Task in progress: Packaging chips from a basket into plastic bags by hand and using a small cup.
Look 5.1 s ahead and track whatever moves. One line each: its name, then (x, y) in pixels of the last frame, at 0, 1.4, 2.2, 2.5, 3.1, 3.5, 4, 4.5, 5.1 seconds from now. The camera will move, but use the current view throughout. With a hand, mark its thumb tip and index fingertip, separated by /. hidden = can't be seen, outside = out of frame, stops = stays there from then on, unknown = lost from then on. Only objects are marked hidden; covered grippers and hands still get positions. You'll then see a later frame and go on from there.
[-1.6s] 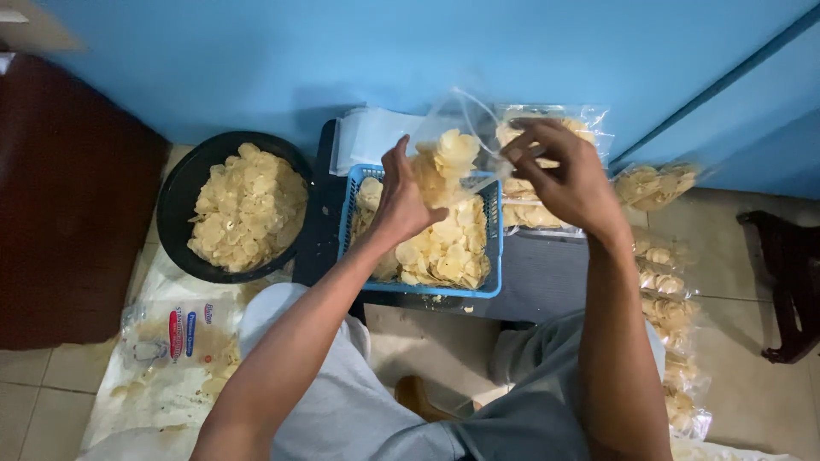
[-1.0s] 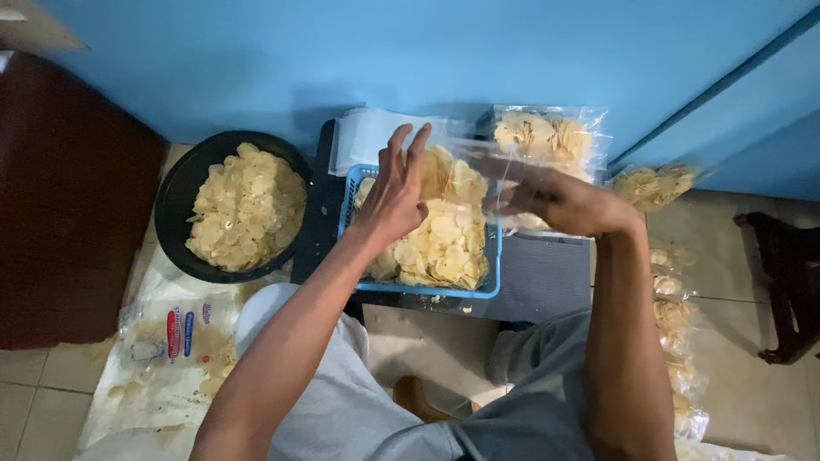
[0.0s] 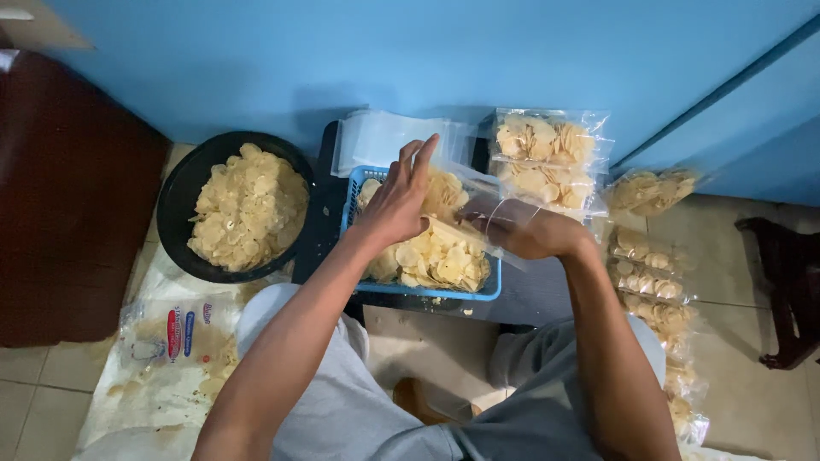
clear plastic bag with chips: (456, 204) (443, 193) (453, 192) (428, 182) (388, 132) (391, 139) (436, 167) (436, 176) (435, 180)
left hand: (415, 216)/(432, 137) (424, 150)/(418, 178) (465, 223)/(446, 135) (430, 202)/(418, 131) (408, 146)/(364, 106) (415, 152)/(374, 113) (441, 196)/(415, 134) (436, 208)/(417, 144) (437, 210)/(416, 147)
right hand: (490, 230)/(467, 220) (464, 227)/(440, 217) (445, 209)/(438, 200) (460, 183)/(433, 178) (381, 260)/(382, 200) (424, 223)/(405, 214) (493, 202)/(484, 195) (460, 234)/(458, 206) (488, 145)/(500, 128)

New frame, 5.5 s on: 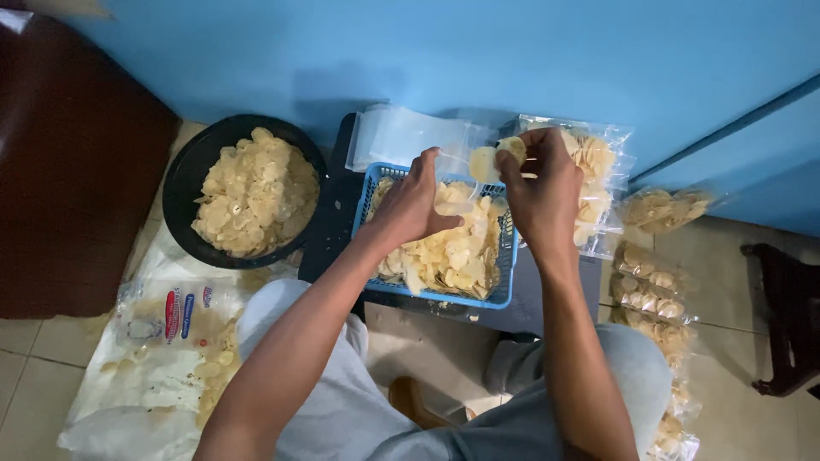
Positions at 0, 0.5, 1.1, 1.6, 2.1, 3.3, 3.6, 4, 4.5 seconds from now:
handful of chips: (495, 159) (476, 171) hidden hidden hidden hidden hidden hidden hidden
handful of chips: hidden hidden hidden hidden (524, 157) (507, 165) (503, 167) (503, 156) (507, 154)
right hand: (502, 154)/(518, 145) (485, 162)/(488, 157) (516, 155)/(511, 157) (454, 230)/(463, 221) (509, 170)/(523, 138) (466, 220)/(479, 214) (506, 180)/(515, 171) (511, 159)/(516, 153) (501, 164)/(502, 160)

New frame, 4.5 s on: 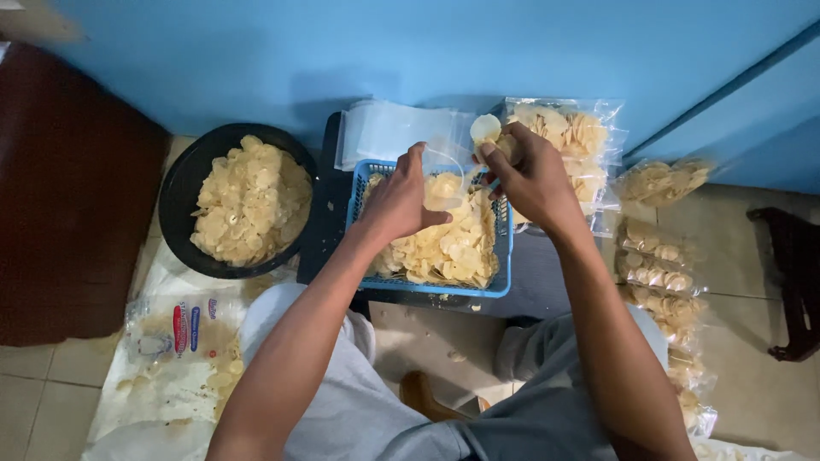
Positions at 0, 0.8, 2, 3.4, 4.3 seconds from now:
clear plastic bag with chips: (443, 182) (445, 182) (439, 181) (449, 178) (426, 186)
handful of chips: (492, 138) (481, 167) hidden hidden hidden
left hand: (443, 214)/(421, 145) (442, 214)/(421, 147) (442, 215)/(421, 145) (455, 210)/(420, 117) (422, 204)/(388, 127)
right hand: (486, 150)/(488, 145) (474, 171)/(470, 156) (463, 170)/(448, 142) (489, 147)/(479, 133) (469, 253)/(464, 234)

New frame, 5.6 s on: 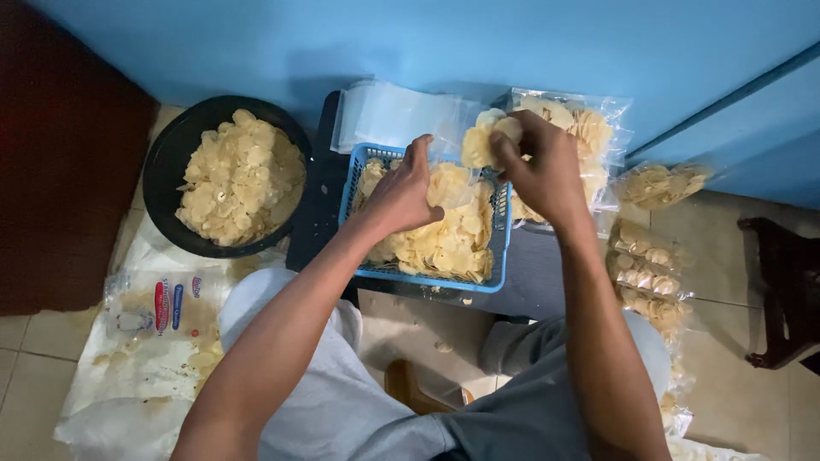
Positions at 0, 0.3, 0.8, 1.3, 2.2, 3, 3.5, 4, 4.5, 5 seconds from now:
handful of chips: (488, 140) (474, 147) (463, 155) (472, 153) hidden hidden hidden hidden hidden hidden
handful of chips: hidden hidden hidden hidden hidden hidden hidden hidden (486, 146) (464, 160)
right hand: (495, 139)/(494, 133) (477, 153)/(483, 147) (470, 156)/(479, 165) (475, 166)/(488, 178) (472, 151)/(456, 146) (475, 237)/(484, 222) (480, 226)/(483, 219) (494, 211)/(496, 200) (489, 144)/(497, 138) (474, 157)/(475, 155)

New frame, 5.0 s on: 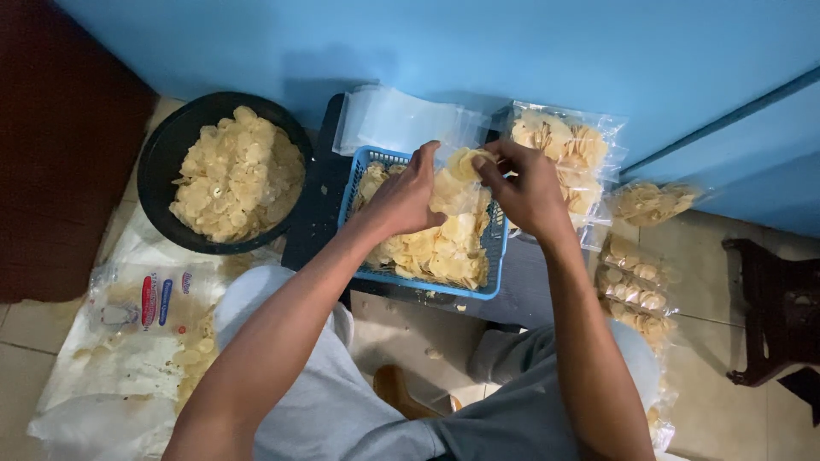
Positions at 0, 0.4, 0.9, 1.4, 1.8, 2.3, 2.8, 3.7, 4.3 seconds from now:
left hand: (439, 212)/(437, 144) (438, 214)/(437, 147) (440, 216)/(437, 144) (448, 219)/(430, 129) (443, 227)/(430, 159) (429, 210)/(434, 149) (422, 217)/(441, 155) (424, 213)/(429, 164) (416, 212)/(422, 167)
right hand: (480, 162)/(480, 160) (477, 157)/(476, 165) (473, 159)/(480, 165) (487, 190)/(477, 188) (522, 152)/(512, 151) (519, 176)/(515, 176) (513, 226)/(503, 213) (502, 215)/(495, 206) (491, 210)/(485, 213)

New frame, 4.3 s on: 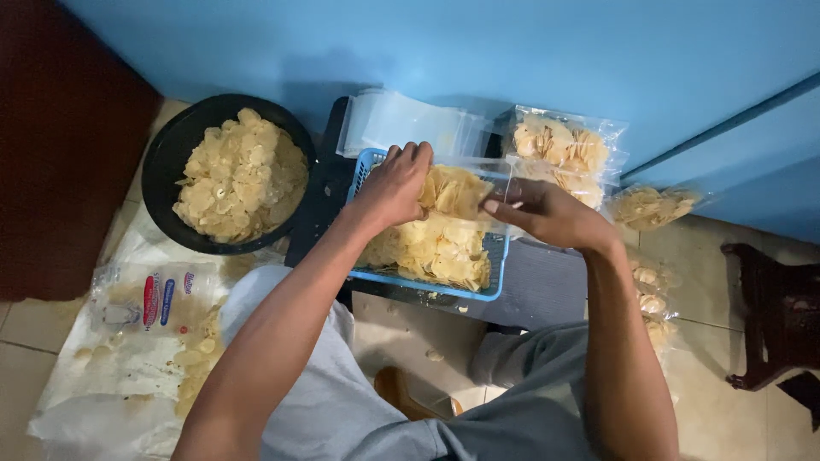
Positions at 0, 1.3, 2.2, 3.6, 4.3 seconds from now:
clear plastic bag with chips: (459, 192) (466, 185) (438, 156) (448, 178) (456, 187)
left hand: (418, 214)/(424, 170) (481, 227)/(468, 119) (456, 179)/(421, 114) (450, 210)/(429, 145) (454, 216)/(440, 142)
right hand: (492, 212)/(486, 216) (454, 175)/(448, 200) (424, 250)/(440, 205) (457, 224)/(461, 221) (495, 150)/(502, 150)

